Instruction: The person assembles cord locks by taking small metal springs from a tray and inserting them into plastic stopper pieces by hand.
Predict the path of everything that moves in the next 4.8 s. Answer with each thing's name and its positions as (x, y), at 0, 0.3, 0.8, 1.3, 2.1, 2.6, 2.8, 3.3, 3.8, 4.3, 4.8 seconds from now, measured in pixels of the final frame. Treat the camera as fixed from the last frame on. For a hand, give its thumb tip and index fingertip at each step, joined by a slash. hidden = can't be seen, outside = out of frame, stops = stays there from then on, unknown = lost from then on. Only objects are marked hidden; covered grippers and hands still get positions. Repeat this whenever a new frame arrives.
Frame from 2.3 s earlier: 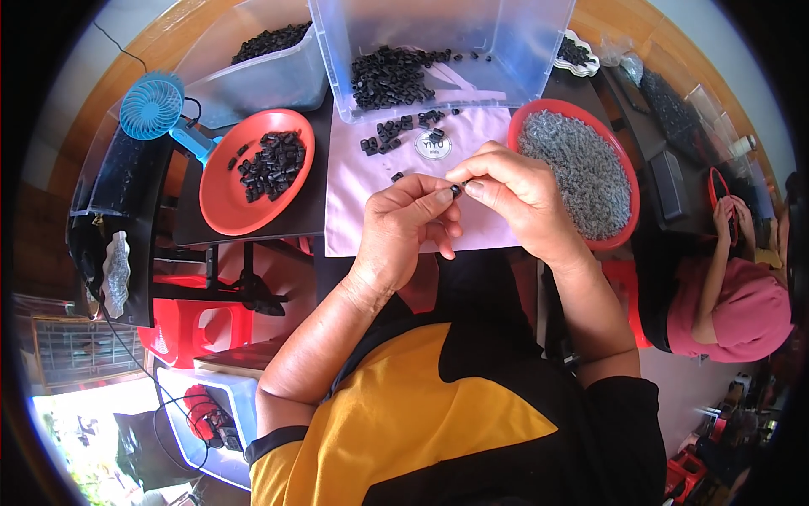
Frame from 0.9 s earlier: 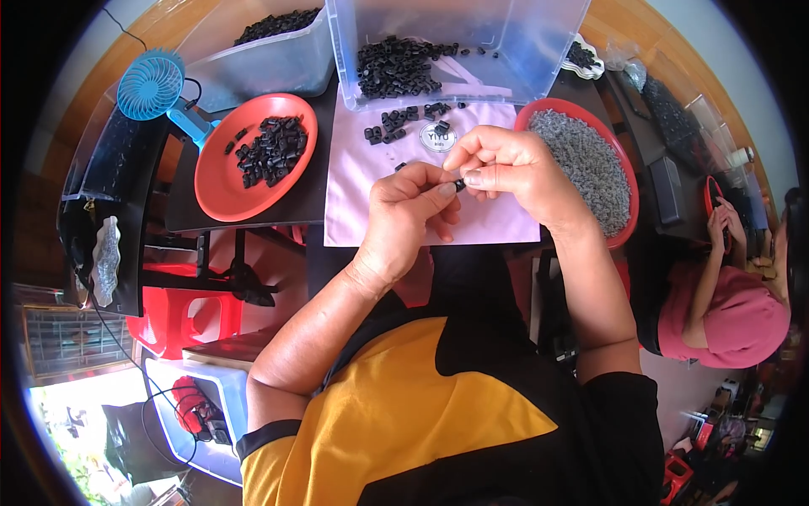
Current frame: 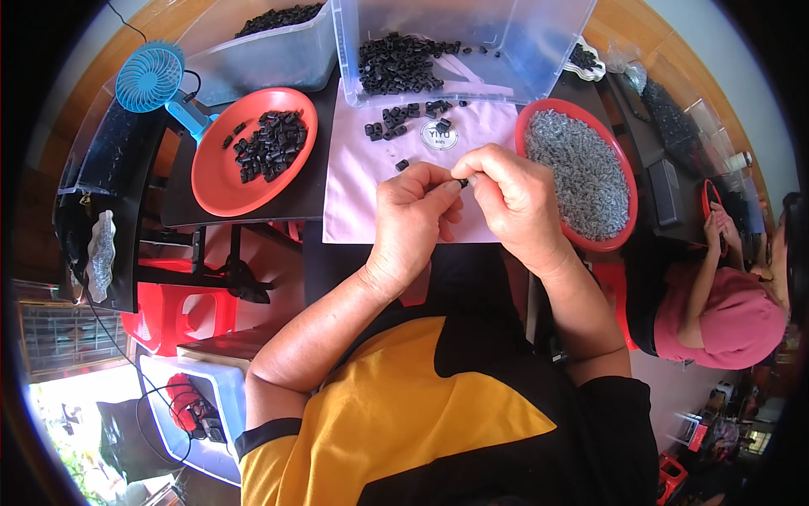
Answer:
left hand: (453, 184)/(457, 187) (457, 189)/(461, 193) (450, 192)/(458, 190) (449, 191)/(458, 177) (421, 168)/(433, 173) (369, 159)/(366, 138) (482, 200)/(488, 184) (486, 192)/(487, 181) (490, 191)/(488, 185) (488, 188)/(486, 180) (470, 181)/(471, 184)
right hand: (485, 177)/(467, 170) (460, 188)/(457, 184) (454, 199)/(457, 190) (463, 192)/(451, 175) (448, 189)/(439, 162) (552, 174)/(553, 165) (547, 187)/(548, 179) (567, 191)/(572, 186) (557, 193)/(560, 185) (554, 189)/(557, 183) (494, 187)/(497, 169)

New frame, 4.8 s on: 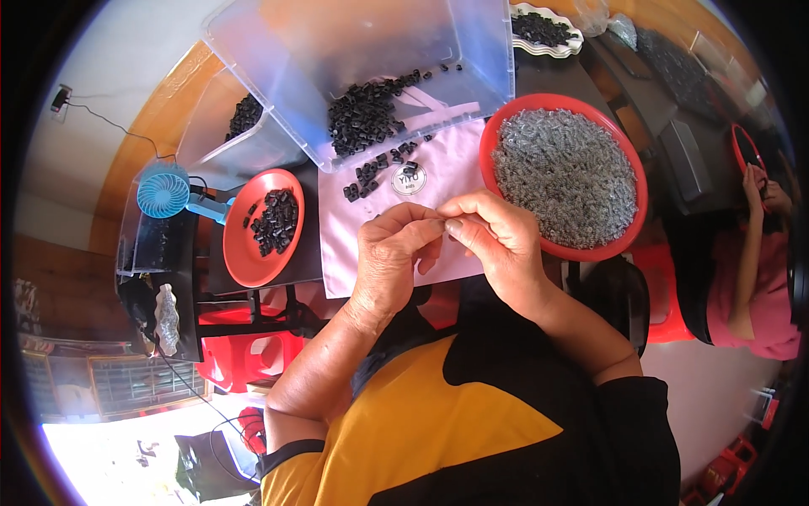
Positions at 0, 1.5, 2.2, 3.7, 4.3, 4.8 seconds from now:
black plastic cord lock: hidden (413, 193) (413, 231) (403, 223) stops
left hand: (434, 221)/(439, 222) (409, 203)/(404, 196) (408, 234)/(419, 231) (406, 232)/(405, 226) stops
right hand: (456, 222)/(452, 205) (437, 219)/(436, 211) (420, 238)/(412, 225) (435, 156)/(424, 146) (433, 158)/(424, 153) (437, 167)/(427, 163)

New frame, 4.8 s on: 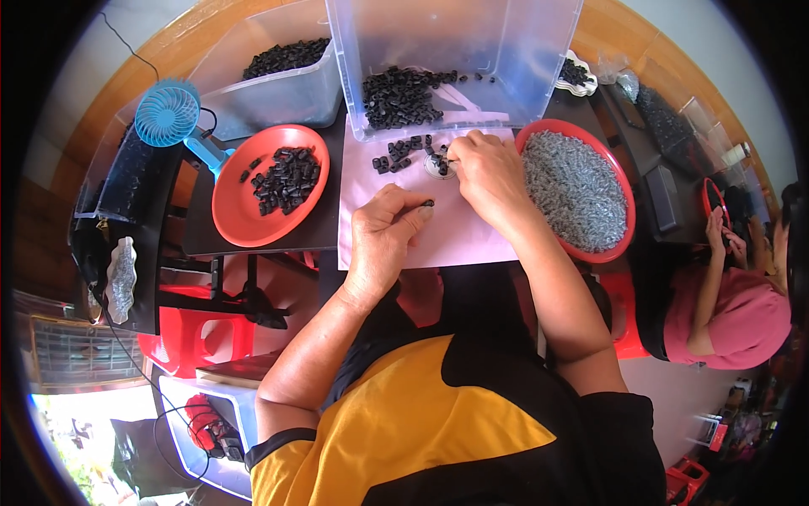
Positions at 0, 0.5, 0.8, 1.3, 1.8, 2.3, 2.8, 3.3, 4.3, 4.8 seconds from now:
black plastic cord lock: (427, 204) (435, 204) (437, 209) (440, 213) (438, 211) (443, 212) hidden hidden hidden hidden
left hand: (430, 214)/(431, 207) (434, 214)/(434, 205) (436, 217)/(434, 214) (435, 217)/(437, 215) (433, 216)/(436, 212) (437, 220)/(441, 219) (430, 228)/(438, 217) (429, 224)/(437, 215) (389, 198)/(390, 189) (402, 201)/(403, 195)
right hand: (464, 162)/(455, 156) (447, 196)/(444, 197) (449, 202)/(443, 202) (455, 208)/(442, 200) (455, 204)/(438, 198) (438, 216)/(446, 208) (435, 237)/(425, 209) (428, 231)/(426, 212) (593, 190)/(590, 182) (602, 177)/(603, 170)

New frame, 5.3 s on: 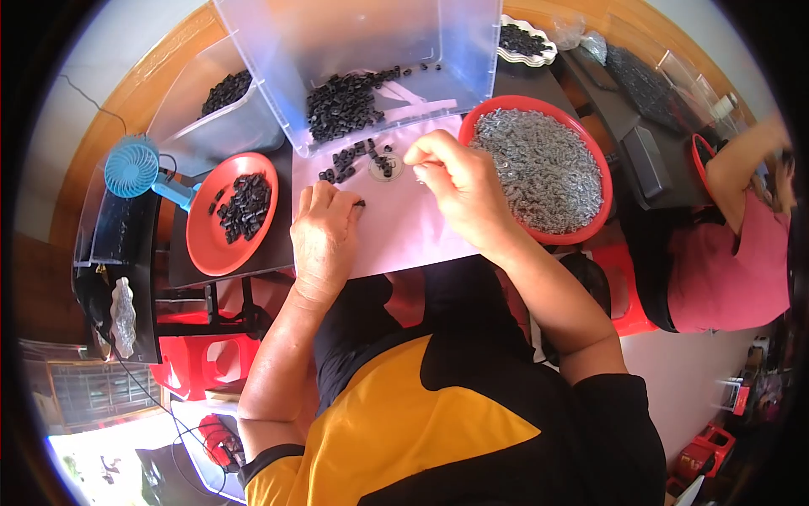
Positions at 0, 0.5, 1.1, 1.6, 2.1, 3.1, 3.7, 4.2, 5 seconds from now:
black plastic cord lock: (360, 202) (357, 205) (358, 207) hidden hidden (366, 213) (377, 212) (371, 199) (330, 176)
left hand: (357, 212)/(353, 205) (357, 213)/(353, 206) (361, 213)/(357, 205) (381, 196)/(379, 187) (355, 180)/(365, 186) (361, 216)/(367, 209) (373, 211)/(383, 210) (368, 207)/(376, 202) (327, 180)/(340, 175)
right hand: (420, 164)/(415, 157) (417, 161)/(409, 154) (416, 178)/(412, 172) (417, 186)/(413, 175) (378, 188)/(377, 178) (384, 205)/(381, 197) (391, 216)/(386, 205) (404, 145)/(394, 141) (351, 262)/(345, 257)

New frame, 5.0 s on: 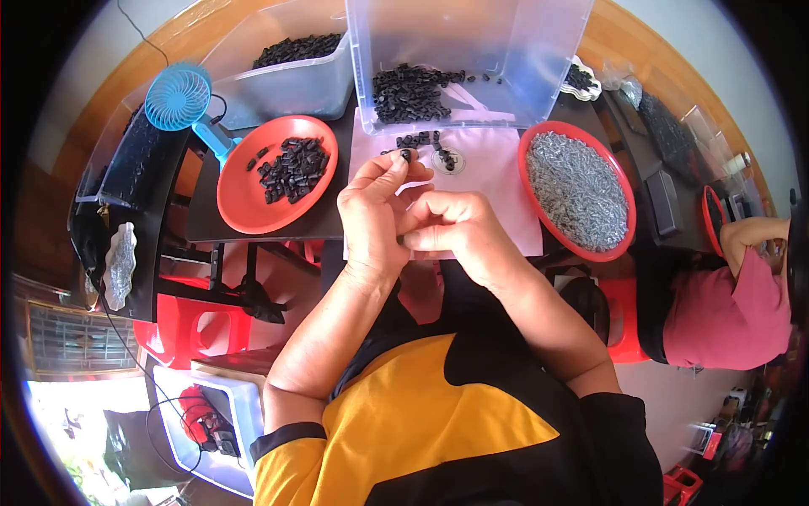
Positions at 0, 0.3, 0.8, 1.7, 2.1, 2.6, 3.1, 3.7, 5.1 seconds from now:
black plastic cord lock: (406, 154) (403, 159) (423, 179) (427, 196) (431, 198) (434, 200) (435, 200) (442, 199) hidden
left hand: (398, 159)/(410, 157) (398, 164)/(408, 161) (416, 188)/(422, 181) (421, 203)/(424, 198) (424, 205)/(428, 201) (424, 208)/(428, 202) (426, 204)/(432, 201) (432, 204)/(437, 203) (441, 207)/(446, 211)
right hand: (409, 244)/(403, 237) (409, 247)/(410, 241) (447, 173)/(445, 171) (431, 189)/(427, 181) (437, 193)/(427, 183) (444, 194)/(433, 179) (449, 198)/(437, 190) (457, 192)/(448, 184) (444, 213)/(445, 213)

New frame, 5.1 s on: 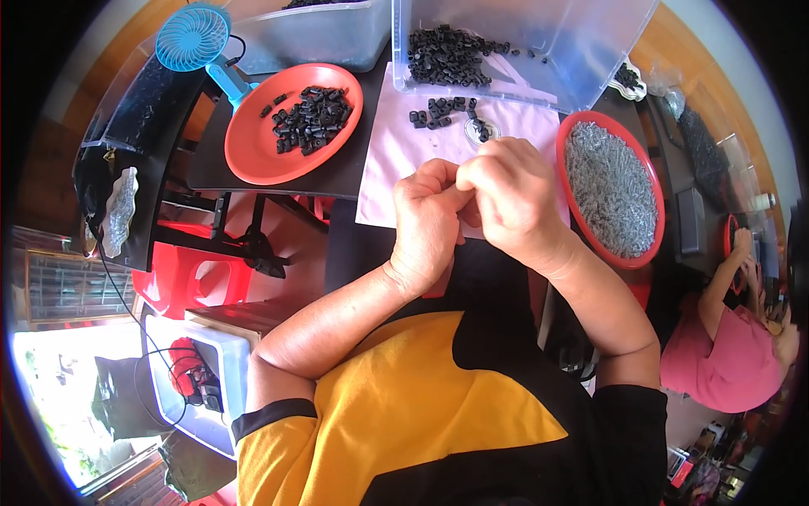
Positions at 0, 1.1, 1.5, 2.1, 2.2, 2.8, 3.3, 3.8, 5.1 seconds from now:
left hand: (469, 180)/(473, 186) (467, 182)/(478, 177) (464, 186)/(472, 183) (331, 112)/(341, 108) (309, 97)/(308, 84) (206, 110)/(203, 74) (328, 139)/(327, 106) (400, 169)/(402, 138) (453, 148)/(469, 139)
right hand: (472, 187)/(474, 187) (467, 189)/(470, 179) (460, 199)/(468, 188) (580, 173)/(585, 165) (600, 187)/(604, 176) (619, 181)/(625, 178) (624, 192)/(631, 178) (630, 184)/(633, 181) (519, 158)/(524, 160)

